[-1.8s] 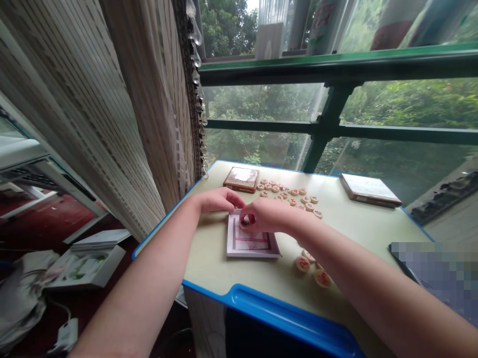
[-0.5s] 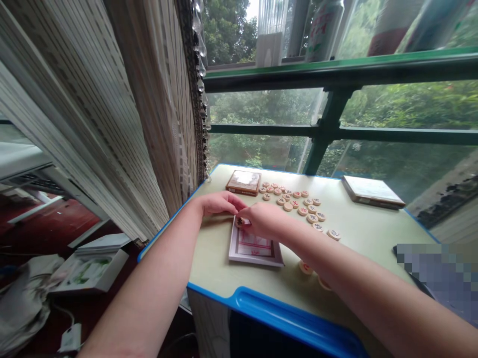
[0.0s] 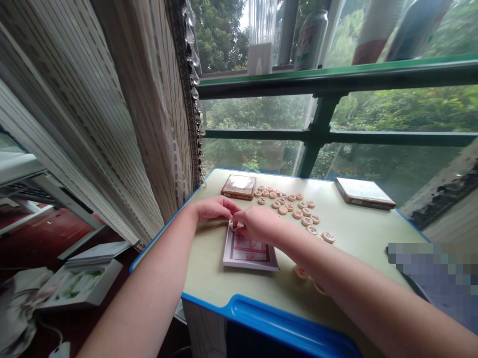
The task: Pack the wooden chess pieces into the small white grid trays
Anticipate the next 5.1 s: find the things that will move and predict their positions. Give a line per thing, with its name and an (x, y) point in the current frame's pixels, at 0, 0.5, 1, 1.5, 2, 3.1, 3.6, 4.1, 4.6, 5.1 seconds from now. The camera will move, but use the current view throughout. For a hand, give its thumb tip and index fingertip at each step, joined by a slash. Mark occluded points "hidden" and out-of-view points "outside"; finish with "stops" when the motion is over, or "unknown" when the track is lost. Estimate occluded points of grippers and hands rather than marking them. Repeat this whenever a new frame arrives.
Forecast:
small white tray with red grid: (250, 250) (250, 250) (250, 250) (250, 245) (267, 241) (267, 248) (267, 244) (265, 243) stops
round wooden chess piece with black character: (235, 226) (246, 229) stops
round wooden chess piece with black character: hidden hidden hidden hidden (313, 230) (252, 218) (246, 219) stops
left hand: (230, 221)/(245, 218) (237, 210)/(242, 206) (240, 204)/(240, 203) (249, 223)/(249, 222) (258, 220)/(258, 219) (257, 210)/(256, 214) (254, 211)/(254, 215) (254, 211)/(253, 215) stops
right hand: (238, 230)/(235, 228) (297, 193)/(296, 192) (305, 206)/(313, 206) (310, 217)/(318, 215) (311, 237)/(324, 231) (254, 230)/(258, 229) (248, 230)/(252, 224) (250, 230)/(250, 221) (246, 228)/(250, 222) (244, 227)/(247, 221)

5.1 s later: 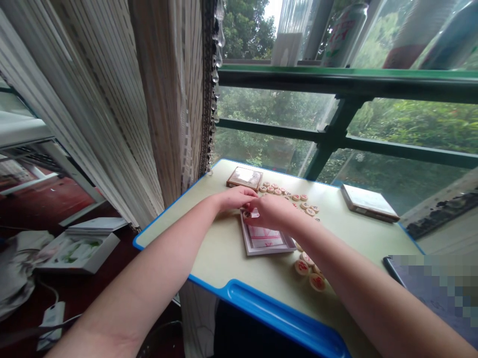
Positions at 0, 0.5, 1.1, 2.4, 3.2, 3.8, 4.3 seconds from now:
left hand: (259, 203)/(260, 204) (256, 198)/(259, 200) (253, 202)/(258, 203) (261, 213)/(264, 211) stops
right hand: (248, 218)/(251, 213) (255, 219)/(249, 213) (249, 216)/(249, 210) (295, 192)/(292, 193) (277, 207)/(280, 206) (293, 194)/(290, 194) (304, 181)/(300, 181)

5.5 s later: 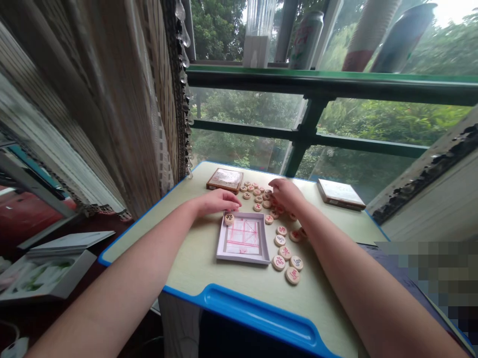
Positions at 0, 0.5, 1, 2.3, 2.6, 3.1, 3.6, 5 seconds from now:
round wooden chess piece with black character: (229, 217) (229, 217) (229, 217) (229, 217) (229, 217) (229, 217) (229, 217) (248, 234)
left hand: (240, 208)/(241, 208) (241, 209)/(242, 208) (239, 208)/(241, 207) (242, 215)/(240, 216) (242, 218)/(243, 217) (240, 218)/(240, 217) (250, 220)/(248, 219) (248, 240)/(248, 237)
right hand: (274, 187)/(267, 186) (275, 194)/(266, 193) (269, 197)/(262, 193) (261, 200)/(263, 200) (261, 199)/(264, 200) (273, 198)/(274, 202) (314, 230)/(301, 223) (308, 207)/(298, 208)

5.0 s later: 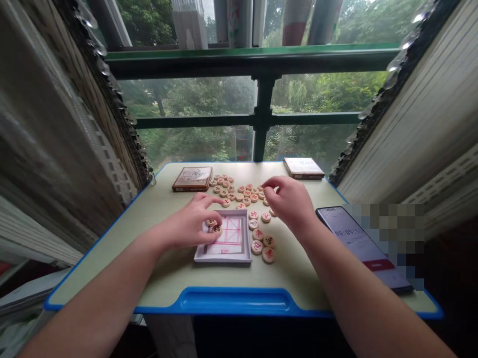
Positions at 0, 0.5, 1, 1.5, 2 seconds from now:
round wooden chess piece with black character: (216, 228) (210, 219) (209, 218) (200, 216) (200, 217)
left hand: (218, 233)/(219, 230) (211, 226)/(215, 222) (212, 222)/(215, 217) stops

